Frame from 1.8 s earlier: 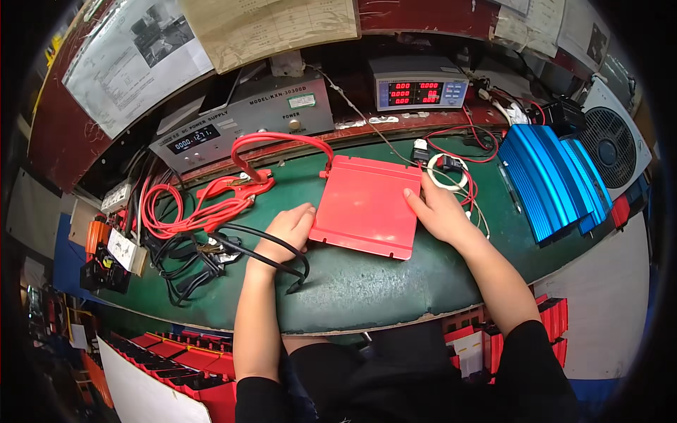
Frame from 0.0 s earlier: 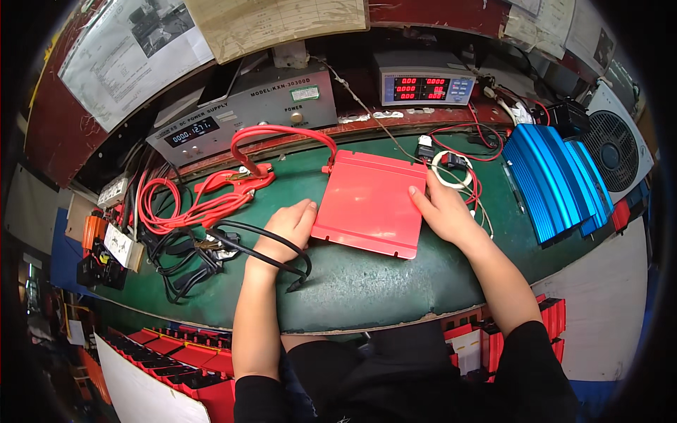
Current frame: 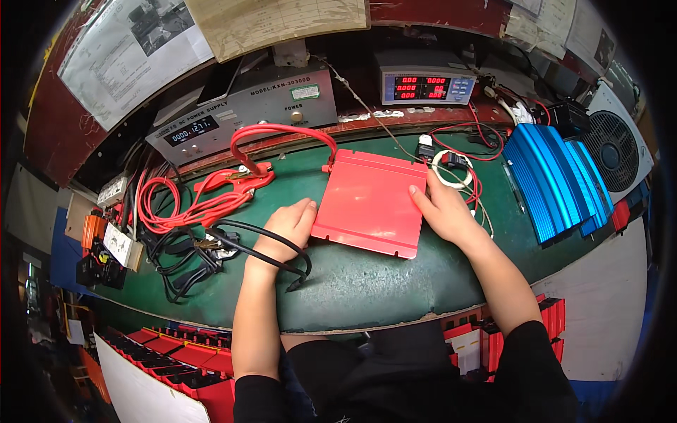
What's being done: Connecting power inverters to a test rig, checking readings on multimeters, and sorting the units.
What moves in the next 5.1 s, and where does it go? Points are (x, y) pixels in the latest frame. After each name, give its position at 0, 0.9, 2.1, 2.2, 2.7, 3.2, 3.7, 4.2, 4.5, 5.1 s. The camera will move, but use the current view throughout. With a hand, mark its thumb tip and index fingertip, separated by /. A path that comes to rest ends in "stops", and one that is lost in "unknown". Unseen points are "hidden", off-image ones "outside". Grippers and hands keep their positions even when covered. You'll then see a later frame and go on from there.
red power inverter: (370, 203) (372, 203) (372, 203) (372, 203) (372, 203) (372, 203) (374, 203) (372, 203) (372, 207) (364, 216)
right hand: (413, 189)/(421, 181) (416, 190)/(421, 176) (416, 189)/(421, 176) (416, 189)/(421, 177) (417, 189)/(422, 174) (417, 188)/(424, 180) (422, 188)/(426, 179) (420, 188)/(424, 179) (417, 190)/(422, 171) (405, 198)/(409, 168)

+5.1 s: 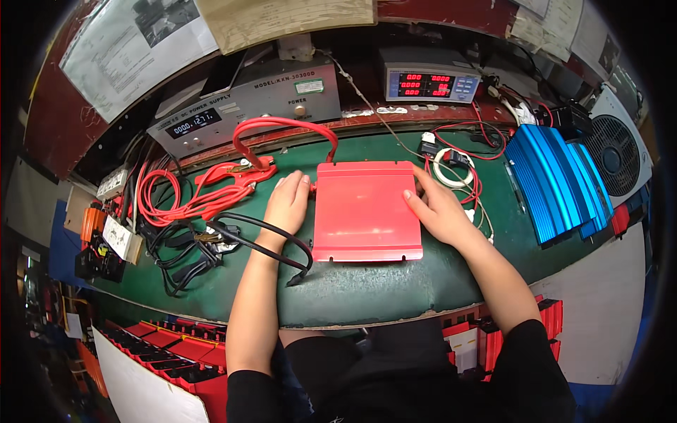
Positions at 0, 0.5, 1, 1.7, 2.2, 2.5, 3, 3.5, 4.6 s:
red power inverter: (366, 211) (366, 213) (361, 215) (362, 214) (360, 225) stops
thick red power lead: (280, 123) (280, 123) (280, 123) (280, 123) (269, 124) (267, 118) (269, 114) (264, 109) (259, 111)
left hand: (306, 179)/(302, 185) (305, 183)/(300, 191) (297, 185)/(295, 198) (304, 166)/(304, 152) (319, 153)/(322, 144) (285, 160)/(291, 154) (303, 185)/(303, 195) (323, 178)/(319, 177) (310, 179)/(310, 168)
right hand: (407, 195)/(412, 165) (404, 224)/(429, 248) (400, 219)/(423, 245) (398, 228)/(417, 258) (369, 182)/(375, 175) (295, 166)/(307, 162) (307, 163)/(317, 161) (320, 166)/(327, 160) (309, 168)/(316, 162)

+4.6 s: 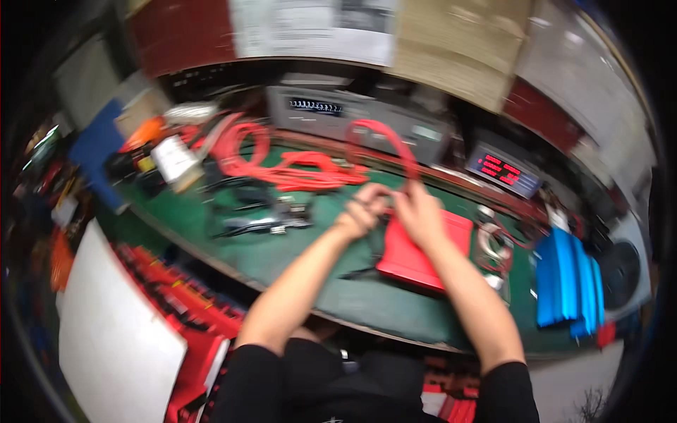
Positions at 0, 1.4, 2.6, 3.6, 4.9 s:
thick red power lead: (383, 129) (373, 139) (392, 133) (388, 136) (389, 121)
left hand: (388, 203)/(391, 194) (364, 201)/(368, 185) (395, 213)/(390, 212) (382, 221)/(373, 210) (389, 234)/(387, 238)
right hand: (398, 194)/(403, 192) (381, 189)/(393, 188) (407, 195)/(410, 198) (396, 197)/(400, 197) (414, 183)/(414, 181)

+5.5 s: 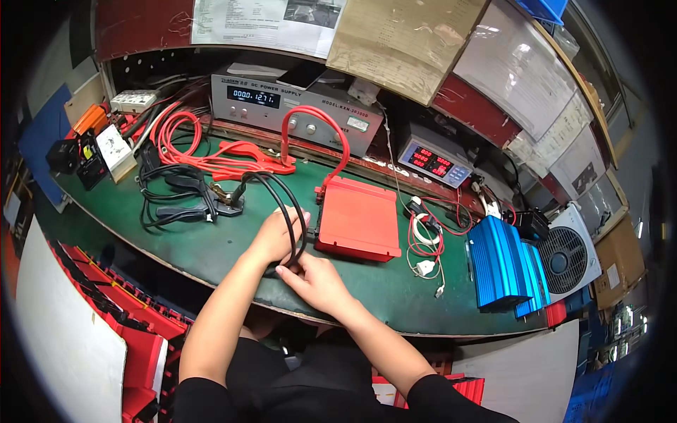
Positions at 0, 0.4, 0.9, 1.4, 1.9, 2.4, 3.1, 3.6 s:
thick black power lead: (288, 206) (290, 170) (279, 194) (274, 187) (279, 179) (277, 191) (276, 188) (308, 200)
left hand: (306, 215)/(300, 224) (274, 191)/(277, 208) (285, 201)/(285, 211) (301, 239)/(304, 229) (308, 234)/(303, 234) (270, 238)/(268, 236) (275, 237)/(266, 229) (273, 242)/(262, 237)
right hand: (282, 270)/(290, 260) (322, 212)/(333, 209) (313, 224)/(321, 217) (314, 220)/(319, 215) (319, 220)/(322, 215) (299, 223)/(304, 212) (290, 220)/(294, 214) (352, 238)/(352, 227)

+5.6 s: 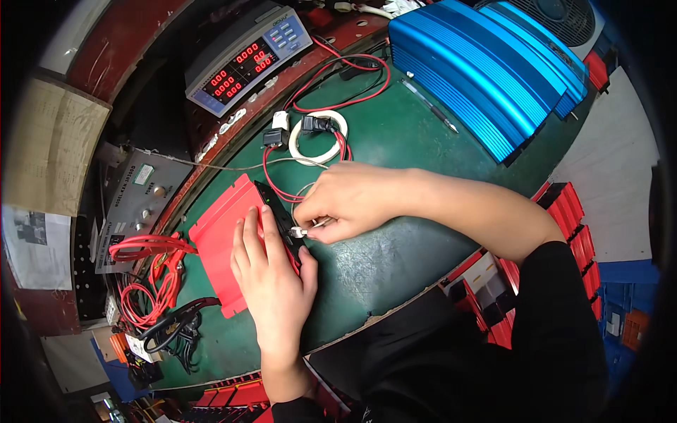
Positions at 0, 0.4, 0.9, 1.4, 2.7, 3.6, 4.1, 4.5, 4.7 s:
red power inverter: hidden (229, 242) (229, 241) hidden (258, 241) stops
thin USB cable: (308, 227) (311, 229) (302, 231) (363, 206) stops
right hand: (318, 235)/(320, 226) (321, 232)/(324, 225) (311, 239)/(313, 225) (318, 210)/(307, 198) (329, 91)/(323, 98) (343, 89)/(337, 98) stops

